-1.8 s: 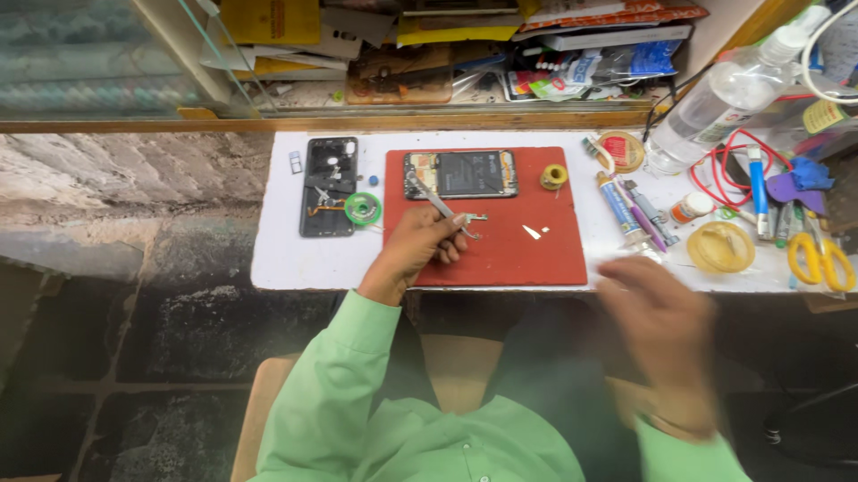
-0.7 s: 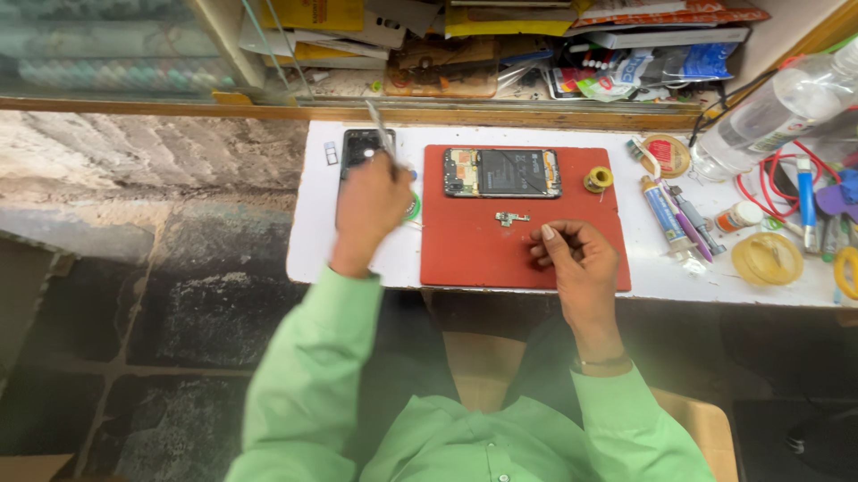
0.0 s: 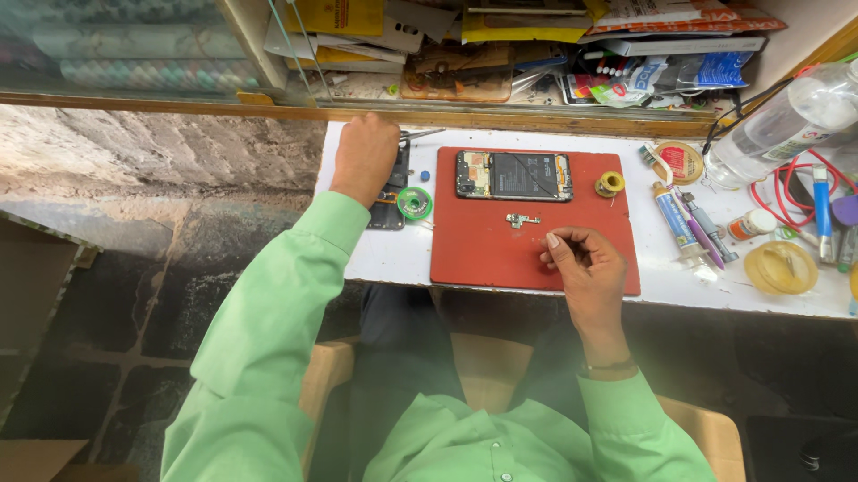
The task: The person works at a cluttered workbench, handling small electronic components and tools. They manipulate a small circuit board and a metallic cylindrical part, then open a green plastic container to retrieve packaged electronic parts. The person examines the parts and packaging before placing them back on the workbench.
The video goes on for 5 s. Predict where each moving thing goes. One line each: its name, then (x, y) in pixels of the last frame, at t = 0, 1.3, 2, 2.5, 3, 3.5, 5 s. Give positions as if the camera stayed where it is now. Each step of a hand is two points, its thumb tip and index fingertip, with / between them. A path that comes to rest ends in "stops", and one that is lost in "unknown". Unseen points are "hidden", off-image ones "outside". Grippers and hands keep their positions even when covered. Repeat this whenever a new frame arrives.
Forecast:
left hand: (379, 142)/(382, 140) outside (515, 227)/(505, 217) (519, 220)/(522, 213) (515, 210)/(523, 204) stops
right hand: (553, 238)/(550, 235) (570, 240)/(574, 231) (579, 237)/(580, 227) (565, 231)/(563, 222) (555, 229)/(554, 216) (560, 228)/(555, 217) (581, 226)/(573, 214)

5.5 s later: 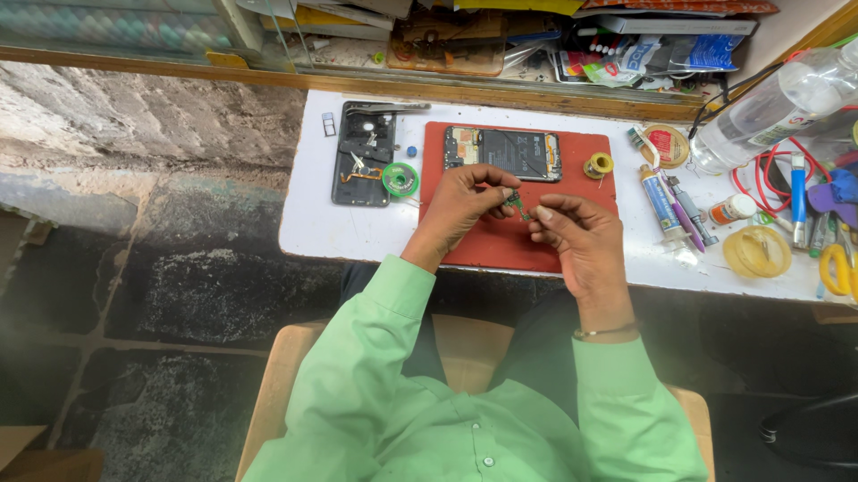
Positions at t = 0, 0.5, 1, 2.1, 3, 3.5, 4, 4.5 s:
right hand: (548, 214)/(545, 202) (537, 213)/(537, 204) (537, 211)/(541, 193) (542, 205)/(549, 184) (533, 206)/(533, 188) (550, 206)/(558, 188) (537, 193)/(553, 171) (538, 191)/(555, 166)

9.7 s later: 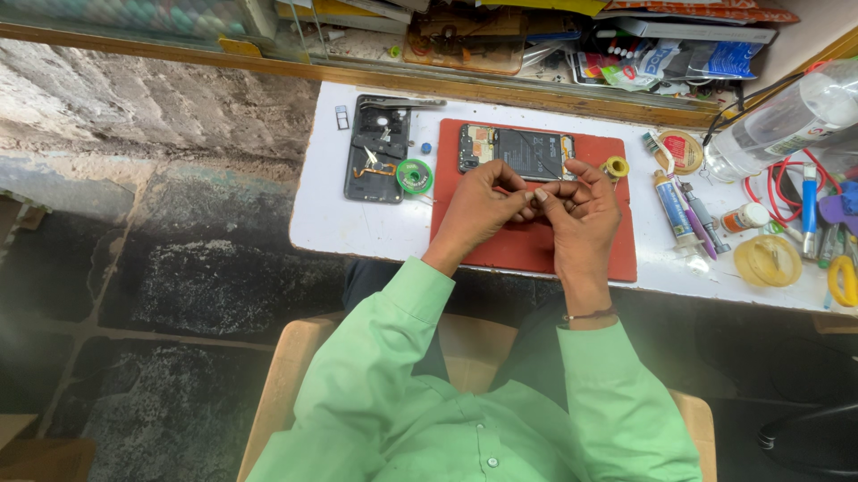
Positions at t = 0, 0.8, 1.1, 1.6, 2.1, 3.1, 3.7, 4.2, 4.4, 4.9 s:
left hand: (530, 194)/(519, 191) (523, 194)/(517, 187) (523, 195)/(516, 190) (527, 194)/(517, 191) (526, 193)/(527, 187) (531, 201)/(537, 187) stops
right hand: (543, 192)/(567, 163) (557, 199)/(570, 169) (549, 197)/(548, 185) (546, 198)/(547, 191) (551, 198)/(549, 191) (557, 202)/(550, 191) (546, 206)/(551, 190) (550, 205)/(551, 197) (549, 205)/(553, 197) (557, 207)/(565, 182)

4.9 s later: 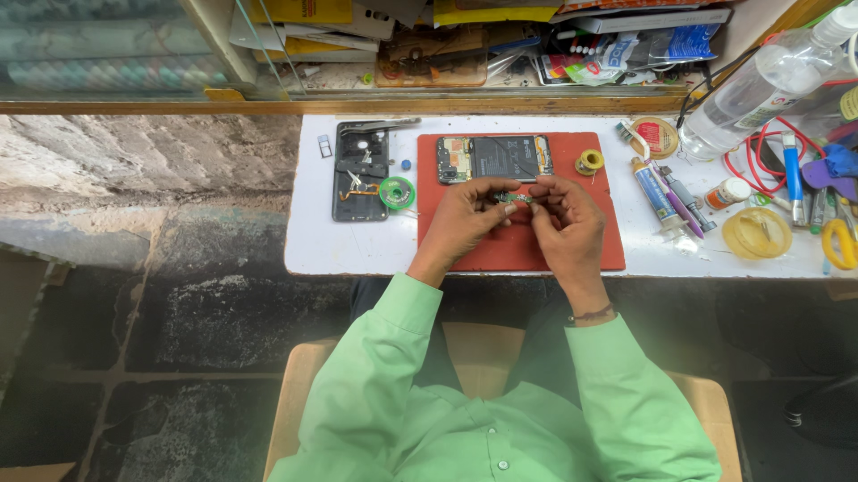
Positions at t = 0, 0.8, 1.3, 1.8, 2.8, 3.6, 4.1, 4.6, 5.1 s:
tiny shiny metal component: hidden hidden hidden hidden (581, 215) (578, 218) (532, 201) stops
left hand: (513, 208)/(518, 187) (513, 208)/(518, 187) (515, 208)/(519, 188) (516, 210)/(521, 189) (500, 193)/(508, 174) stops
right hand: (536, 205)/(540, 180) (540, 199)/(533, 190) (540, 201)/(533, 193) (541, 201)/(536, 194) (671, 193)/(657, 181) (580, 220)/(582, 211) (538, 205)/(536, 192) (534, 207)/(528, 188) (534, 202)/(527, 194)

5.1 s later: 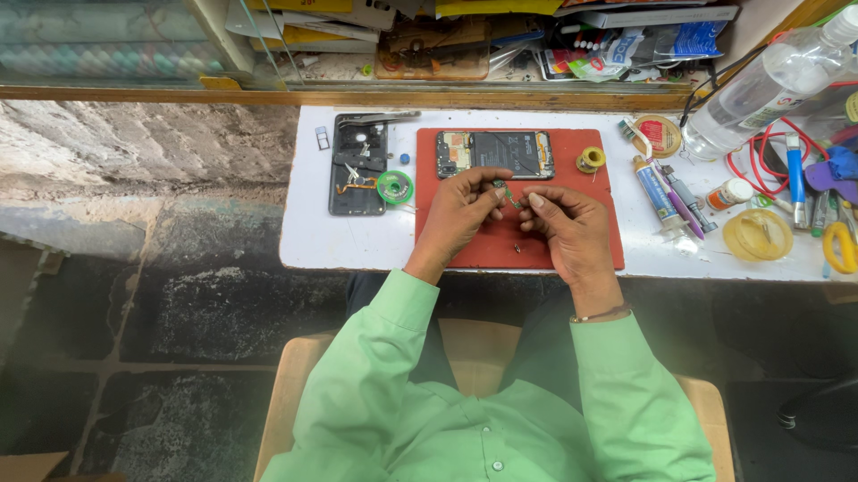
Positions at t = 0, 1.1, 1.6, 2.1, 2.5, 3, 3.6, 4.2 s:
right hand: (537, 199)/(529, 191) (522, 204)/(526, 178) (523, 204)/(532, 171) (523, 203)/(534, 174) (524, 202)/(531, 178) (527, 200)/(525, 195) stops

